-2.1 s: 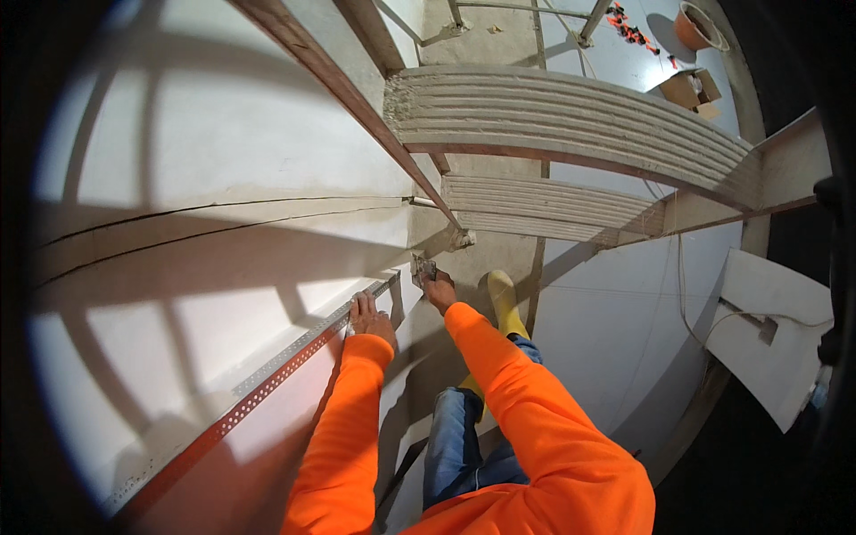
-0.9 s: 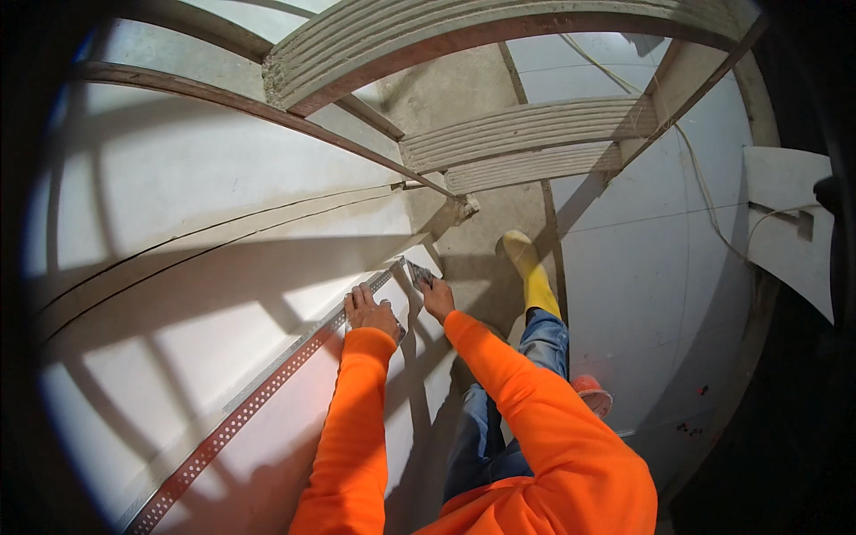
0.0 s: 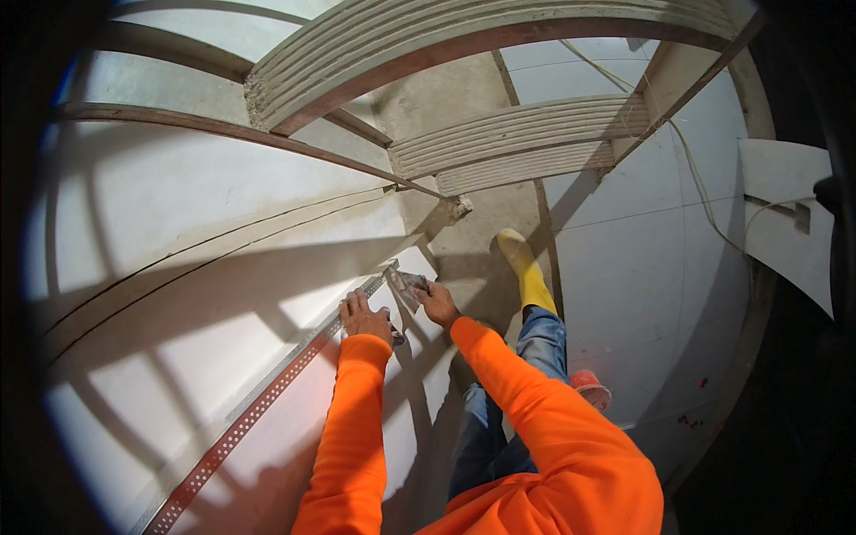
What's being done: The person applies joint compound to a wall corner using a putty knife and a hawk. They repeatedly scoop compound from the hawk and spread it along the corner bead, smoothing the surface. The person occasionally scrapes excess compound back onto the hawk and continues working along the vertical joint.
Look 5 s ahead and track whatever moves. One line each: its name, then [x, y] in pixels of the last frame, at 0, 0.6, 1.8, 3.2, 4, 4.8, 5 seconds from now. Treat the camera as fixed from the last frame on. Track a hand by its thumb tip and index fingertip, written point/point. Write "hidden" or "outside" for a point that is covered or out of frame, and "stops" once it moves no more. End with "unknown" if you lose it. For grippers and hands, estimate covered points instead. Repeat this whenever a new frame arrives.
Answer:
wide metal scraper: [411, 284] [408, 273] [433, 292] [312, 383] [304, 353] [91, 363] [107, 380]
narrow putty knife: [395, 334] [394, 336] [343, 422] [261, 425] [349, 527] [246, 496] [197, 489]
left hand: [387, 323]/[382, 315] [389, 327]/[381, 316] [347, 431]/[329, 420] [293, 445]/[271, 431] [338, 528]/[329, 514] [241, 529]/[258, 507] [214, 530]/[219, 492]
right hand: [414, 289]/[415, 287] [411, 276]/[413, 279] [430, 290]/[426, 290] [324, 388]/[319, 371] [298, 352]/[310, 338] [71, 350]/[86, 327] [93, 402]/[86, 315]

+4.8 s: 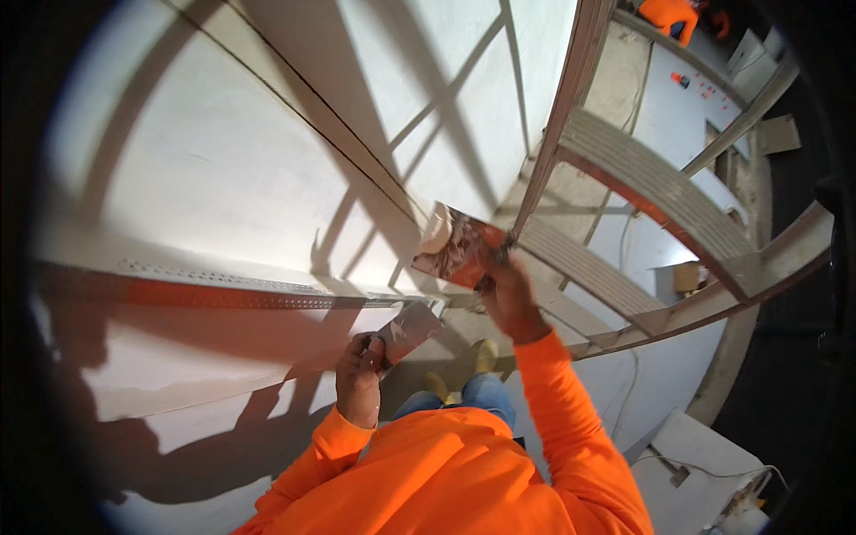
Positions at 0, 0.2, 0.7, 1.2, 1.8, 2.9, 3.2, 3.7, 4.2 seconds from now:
wide metal scraper: [459, 247] [479, 269] [442, 347] [470, 334] [404, 293] [407, 284] [387, 282] [470, 307] [469, 353]
narrow putty knife: [404, 333] [408, 312] [390, 334] [387, 349] [362, 344] [363, 338] [363, 340] [388, 346] [415, 367]
left hand: [371, 344]/[383, 342] [378, 333]/[391, 321] [361, 353]/[374, 341] [372, 366]/[379, 359] [366, 349]/[366, 343] [368, 346]/[366, 337] [367, 345]/[366, 338] [369, 356]/[362, 345] [399, 382]/[404, 376]
right hand: [478, 247]/[465, 236] [499, 280]/[494, 253] [451, 353]/[444, 338] [477, 321]/[463, 325] [409, 296]/[411, 296] [408, 291]/[414, 294] [389, 288]/[402, 293] [474, 305]/[472, 307] [461, 369]/[450, 351]

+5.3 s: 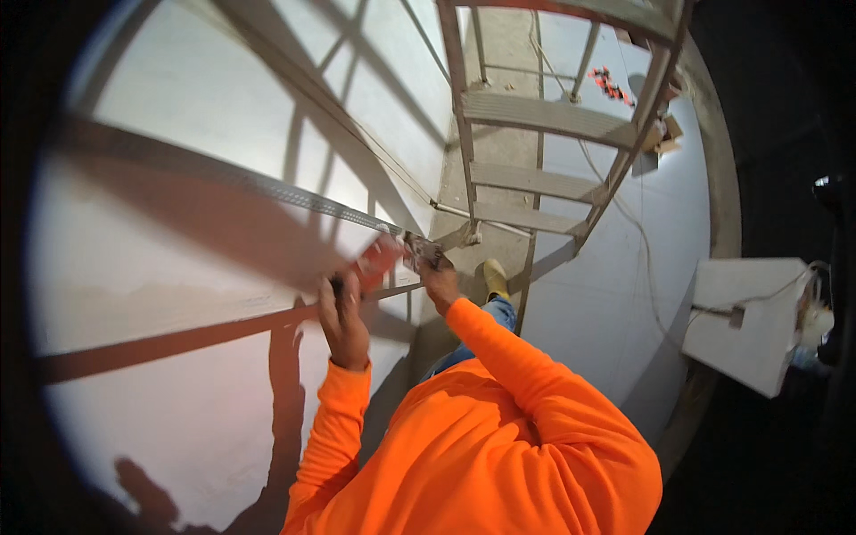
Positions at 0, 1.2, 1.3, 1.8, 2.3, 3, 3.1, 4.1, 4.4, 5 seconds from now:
wide metal scraper: [421, 253] [377, 252] [378, 256] [379, 240] [365, 254] [507, 286] [511, 282] hidden hidden hidden
narrow putty knife: [372, 265] [359, 189] [361, 191] [356, 195] [356, 194] [397, 291] [397, 300] [354, 252] [319, 160] [306, 141]
left hand: [343, 287]/[345, 275] [338, 192]/[338, 190] [339, 194]/[338, 185] [338, 198]/[333, 185] [335, 197]/[336, 184] [363, 297]/[365, 294] [373, 309]/[373, 306] [340, 268]/[328, 259] [303, 173]/[291, 174] [283, 157]/[274, 157]
right hand: [422, 255]/[424, 251] [380, 267]/[380, 248] [385, 270]/[383, 254] [376, 251]/[380, 237] [363, 268]/[367, 250] [501, 286]/[498, 278] [509, 283]/[505, 273] unknown

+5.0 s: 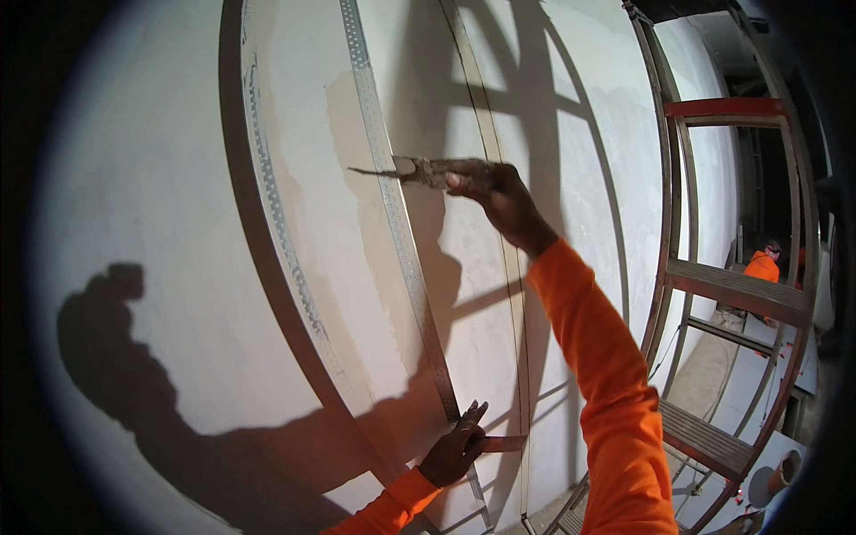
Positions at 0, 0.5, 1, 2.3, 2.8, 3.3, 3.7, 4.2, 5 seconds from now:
wide metal scraper: [439, 173] [441, 201] [434, 197] [490, 465] [504, 510] [493, 509] [490, 509] outside [490, 519]
narrow putty knife: [499, 444] [494, 440] [492, 434] [491, 444] [490, 459] [494, 462] [510, 485] [498, 487] [499, 472]
left hand: [484, 440]/[481, 435] [482, 439]/[477, 437] [474, 431]/[469, 431] [471, 440]/[468, 438] [473, 453]/[469, 454] [480, 453]/[473, 455] [502, 477]/[502, 471] [495, 477]/[493, 472] [490, 466]/[489, 442]
right hand: [450, 178]/[439, 169] [452, 207]/[441, 202] [446, 203]/[435, 196] [494, 459]/[494, 455] [501, 508]/[501, 507] [497, 506]/[501, 504] [494, 498]/[500, 494] outside [488, 517]/[491, 515]

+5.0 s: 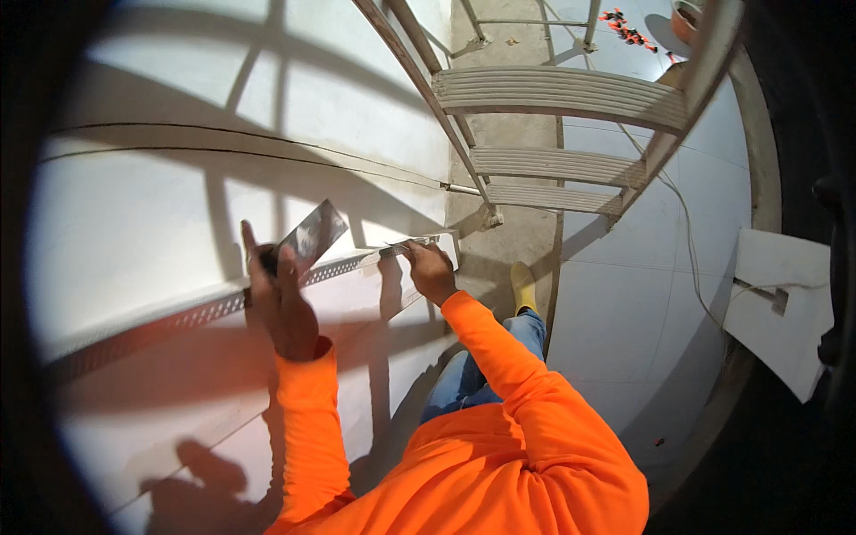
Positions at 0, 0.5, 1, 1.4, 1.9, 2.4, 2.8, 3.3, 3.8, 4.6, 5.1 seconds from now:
wide metal scraper: [409, 250] [478, 243] [523, 301] [416, 416] [387, 407] [420, 473] [438, 417] [438, 395] [456, 424] [458, 393] [462, 393]
narrow putty knife: [309, 239] [297, 261] [393, 379] [385, 432] [363, 483] [594, 475] [593, 424] [566, 445] [499, 444] [460, 435] [469, 438]
red plastic bucket of compound: hidden hidden hidden hidden [528, 461] [528, 461] [528, 461] [526, 446] [476, 421] [453, 389] [457, 378]
left hand: [284, 255]/[251, 231] [266, 271]/[250, 250] [365, 394]/[370, 391] [388, 451]/[385, 439] [371, 497]/[372, 482] [594, 476]/[597, 468] [591, 431]/[601, 407] [567, 447]/[569, 437] [501, 439]/[502, 437] [470, 434]/[469, 432] [474, 435]/[474, 432]
right hand: [406, 251]/[406, 245] [477, 244]/[480, 242] [529, 300]/[530, 292] [439, 424]/[418, 420] [391, 410]/[385, 397] [420, 465]/[420, 475] [438, 418]/[438, 415] [437, 398]/[435, 392] [450, 420]/[455, 424] [458, 391]/[461, 394] [462, 390]/[464, 392]

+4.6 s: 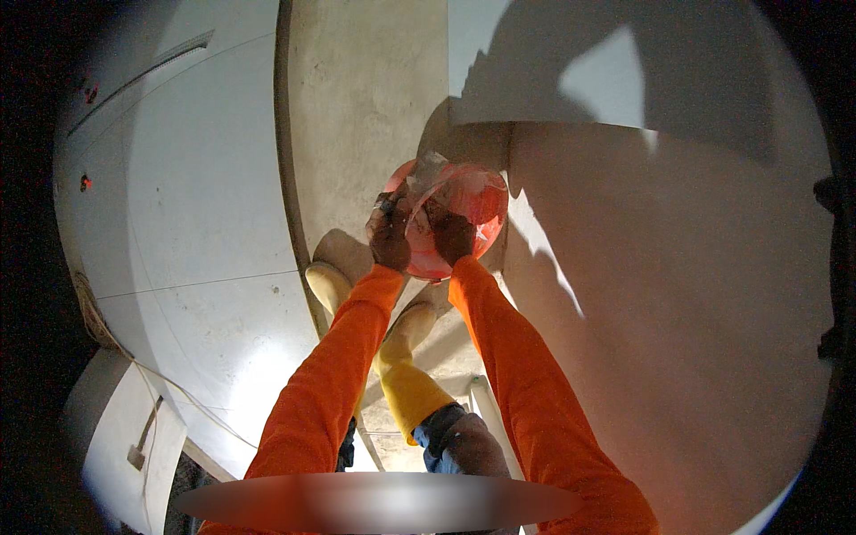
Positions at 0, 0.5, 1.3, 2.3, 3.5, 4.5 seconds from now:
wide metal scraper: [437, 214] [430, 219] [588, 264] hidden hidden hidden
narrow putty knife: [420, 181] [398, 174] [318, 229] hidden hidden hidden
red plastic bucket of compound: [447, 218] [442, 215] [400, 207] stops
left hand: [399, 203]/[402, 193] [388, 197]/[391, 197] [295, 276]/[302, 243] unknown
right hand: [437, 223]/[431, 208] [431, 232]/[427, 220] [568, 306]/[582, 263] unknown

